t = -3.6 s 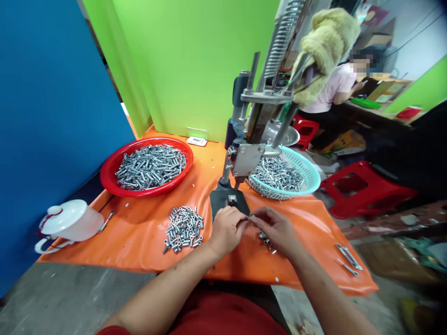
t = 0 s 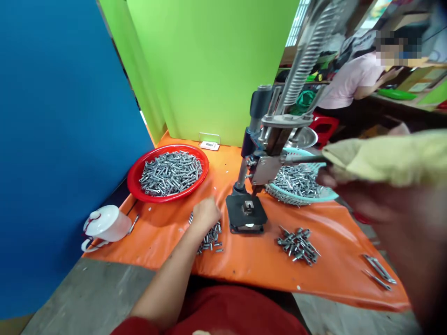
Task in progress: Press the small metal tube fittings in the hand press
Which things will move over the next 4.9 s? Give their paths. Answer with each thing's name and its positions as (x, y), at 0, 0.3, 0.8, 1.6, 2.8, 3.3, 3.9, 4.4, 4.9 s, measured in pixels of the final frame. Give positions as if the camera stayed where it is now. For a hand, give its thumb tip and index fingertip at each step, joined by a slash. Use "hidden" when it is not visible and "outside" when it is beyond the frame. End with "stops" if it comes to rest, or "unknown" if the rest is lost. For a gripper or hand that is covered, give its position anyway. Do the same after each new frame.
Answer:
press lever wrapped in yellow cloth: (388, 158) (348, 71) stops
handful of small metal tube fittings: (243, 204) (242, 205) (240, 209) (229, 205) (243, 208) (244, 205) (263, 230) (245, 205) (244, 206)
left hand: (218, 207)/(219, 207) (215, 214)/(216, 215) (251, 207)/(246, 211) (240, 202)/(238, 204) (248, 212)/(247, 201) (248, 209)/(249, 204) (270, 229)/(275, 230) (252, 207)/(250, 203) (252, 205)/(251, 205)
right hand: (386, 123)/(344, 149) (339, 125)/(314, 134) (248, 214)/(246, 207) (255, 239)/(251, 238) (252, 208)/(249, 207) (282, 219)/(284, 221) (279, 229)/(280, 229) (257, 201)/(258, 200) (254, 199)/(257, 201)

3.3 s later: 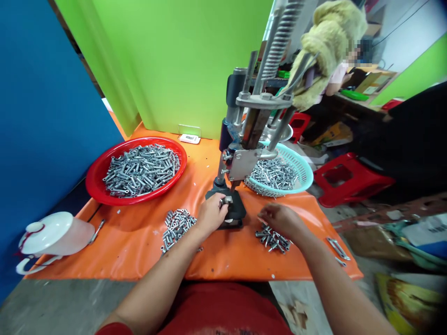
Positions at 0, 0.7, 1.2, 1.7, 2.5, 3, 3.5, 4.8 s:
press lever wrapped in yellow cloth: (327, 48) (327, 48) (327, 48) (327, 48) (327, 48) (364, 205) hidden hidden
handful of small metal tube fittings: (223, 201) (240, 225) (223, 201) (223, 202) (224, 202) (225, 201) (228, 200) (193, 214)
left hand: (226, 205)/(227, 199) (247, 224)/(251, 224) (230, 202)/(228, 199) (230, 200)/(229, 201) (231, 199)/(231, 202) (231, 199)/(231, 202) (232, 204)/(227, 199) (199, 219)/(198, 220)
right hand: (258, 212)/(260, 214) (255, 223)/(256, 223) (234, 197)/(235, 196) (232, 195)/(235, 196) unknown

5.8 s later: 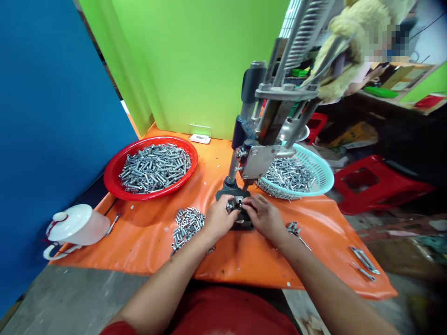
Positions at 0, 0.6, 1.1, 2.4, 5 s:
handful of small metal tube fittings: (230, 205) (234, 202) (251, 224) (239, 217) (240, 200)
left hand: (238, 210)/(236, 199) (238, 204)/(237, 197) (263, 226)/(260, 218) (258, 222)/(253, 225) (243, 205)/(238, 199)
right hand: (245, 205)/(243, 204) (281, 225)/(287, 227) (282, 215)/(282, 220) (252, 216)/(248, 213) unknown

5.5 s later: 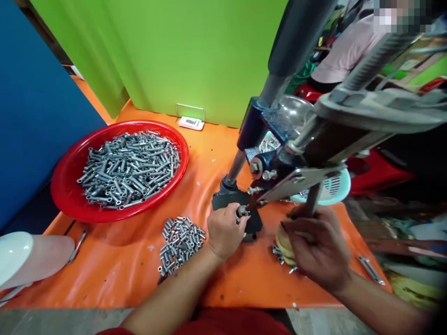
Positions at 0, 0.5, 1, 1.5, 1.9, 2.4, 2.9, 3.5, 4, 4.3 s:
press lever wrapped in yellow cloth: (292, 240) (331, 281) outside hidden hidden hidden hidden hidden hidden hidden
handful of small metal tube fittings: (242, 211) (237, 216) (209, 272) (206, 245) (212, 253) (218, 238) (238, 211) (237, 217) (237, 222) (234, 211)
left hand: (245, 216)/(239, 208) (253, 215)/(247, 221) (209, 275)/(208, 272) (216, 253)/(214, 251) (228, 258)/(220, 258) (227, 243)/(225, 229) (240, 216)/(240, 206) (252, 235)/(253, 218) (249, 227)/(246, 218) (244, 212)/(242, 211)
right hand: (290, 230)/(289, 227) (324, 254)/(318, 245) outside/(393, 90) (252, 262)/(247, 249) (226, 269)/(225, 262) (252, 227)/(247, 220) (272, 212)/(266, 204) (290, 248)/(287, 244) (262, 227)/(260, 221) (253, 212)/(252, 209)

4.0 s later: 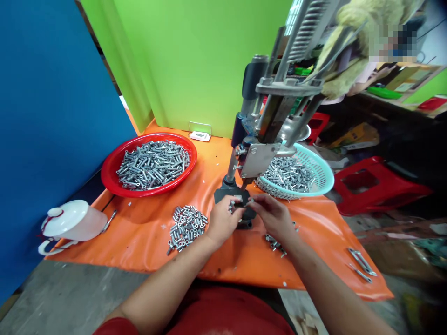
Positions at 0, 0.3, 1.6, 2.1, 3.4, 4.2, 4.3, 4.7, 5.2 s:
handful of small metal tube fittings: (233, 205) (231, 198) (234, 200) (237, 199) (217, 200) (217, 229) (217, 228) (226, 235) (225, 217)
left hand: (242, 208)/(240, 202) (239, 199)/(237, 198) (241, 197)/(242, 199) (240, 203)/(236, 196) (229, 204)/(226, 206) (216, 232)/(219, 233) (217, 231)/(219, 231) (227, 237)/(228, 235) (239, 219)/(234, 216)
right hand: (250, 203)/(250, 202) (243, 194)/(244, 193) unknown

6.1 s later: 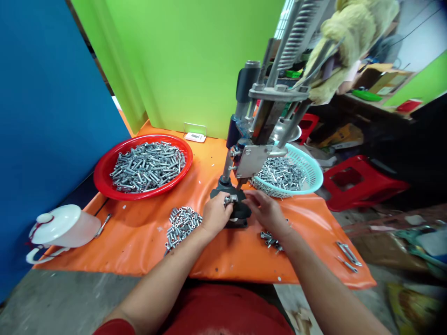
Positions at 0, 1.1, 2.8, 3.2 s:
handful of small metal tube fittings: (228, 200) (237, 216) (230, 200) (233, 198)
left hand: (231, 203)/(232, 196) (242, 216)/(245, 215) (237, 198)/(236, 199) (237, 203)/(232, 195)
right hand: (248, 201)/(246, 195) (250, 212)/(249, 212) unknown

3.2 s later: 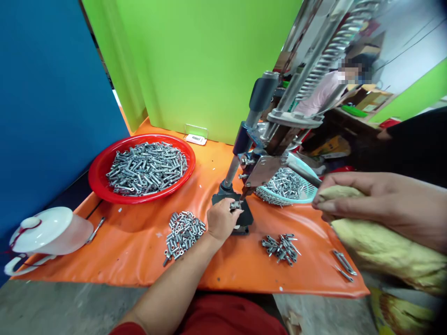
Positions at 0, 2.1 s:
left hand: (240, 209)/(235, 201) (166, 153)/(149, 139)

